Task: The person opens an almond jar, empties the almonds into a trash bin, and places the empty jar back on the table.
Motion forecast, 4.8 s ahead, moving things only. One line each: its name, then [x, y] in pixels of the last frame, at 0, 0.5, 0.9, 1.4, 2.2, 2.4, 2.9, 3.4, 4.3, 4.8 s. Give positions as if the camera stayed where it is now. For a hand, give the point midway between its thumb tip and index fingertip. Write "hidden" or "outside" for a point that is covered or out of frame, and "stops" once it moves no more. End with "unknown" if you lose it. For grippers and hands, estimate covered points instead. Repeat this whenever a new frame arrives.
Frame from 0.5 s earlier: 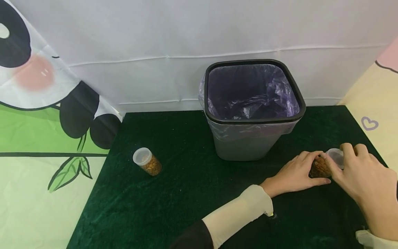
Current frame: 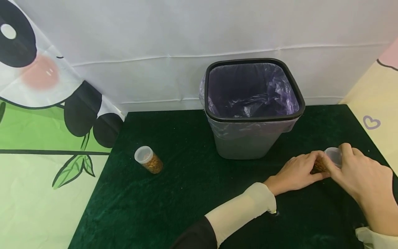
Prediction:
clear plastic almond jar: [323, 163] [302, 167] [278, 174] [259, 168] [253, 170] [252, 168] [250, 170] [251, 172] stops
round translucent jar lid: [335, 157] [319, 160] [294, 168] [270, 163] [263, 165] [262, 165] [260, 165] [261, 167] stops
left hand: [319, 166] [296, 166] [273, 171] [256, 167] [250, 168] [250, 166] [247, 169] [250, 170] [250, 173] [248, 170]
right hand: [326, 153] [304, 154] [277, 161] [258, 157] [250, 160] [249, 160] [245, 161] [246, 161] stops

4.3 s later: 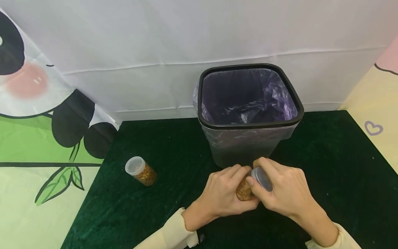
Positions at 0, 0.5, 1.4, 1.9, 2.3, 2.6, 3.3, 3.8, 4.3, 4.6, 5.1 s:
clear plastic almond jar: [250, 185] [249, 184] [248, 185] [248, 190] [249, 195] [250, 196] [244, 181] stops
round translucent jar lid: [262, 179] [261, 178] [260, 178] [262, 185] [263, 192] [264, 193] [256, 177] stops
left hand: [248, 184] [246, 180] [247, 182] [248, 188] [252, 196] [252, 195] [244, 179] stops
right hand: [245, 173] [246, 172] [245, 173] [248, 180] [249, 188] [246, 187] [243, 177] [246, 179] stops

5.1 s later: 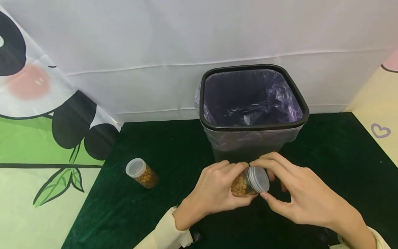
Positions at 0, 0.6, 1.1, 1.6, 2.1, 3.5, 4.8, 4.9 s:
right hand: [251, 181] [251, 180] [247, 181] [245, 175] [245, 177] [243, 174] stops

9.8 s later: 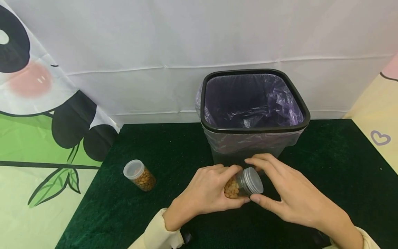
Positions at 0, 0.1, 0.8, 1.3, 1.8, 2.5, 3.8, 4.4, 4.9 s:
clear plastic almond jar: [239, 185] [239, 185] [238, 185] [237, 183] [230, 177] [218, 156] [196, 103] [210, 100] [219, 97]
round translucent jar lid: [254, 181] [254, 181] [256, 183] [259, 181] [248, 200] [254, 216] stops
left hand: [238, 185] [239, 186] [239, 186] [237, 183] [230, 177] [217, 157] [194, 109] [209, 100] [218, 94]
right hand: [242, 179] [243, 178] [246, 183] [248, 181] [239, 198] [245, 216] [299, 136] [299, 94] [290, 89]

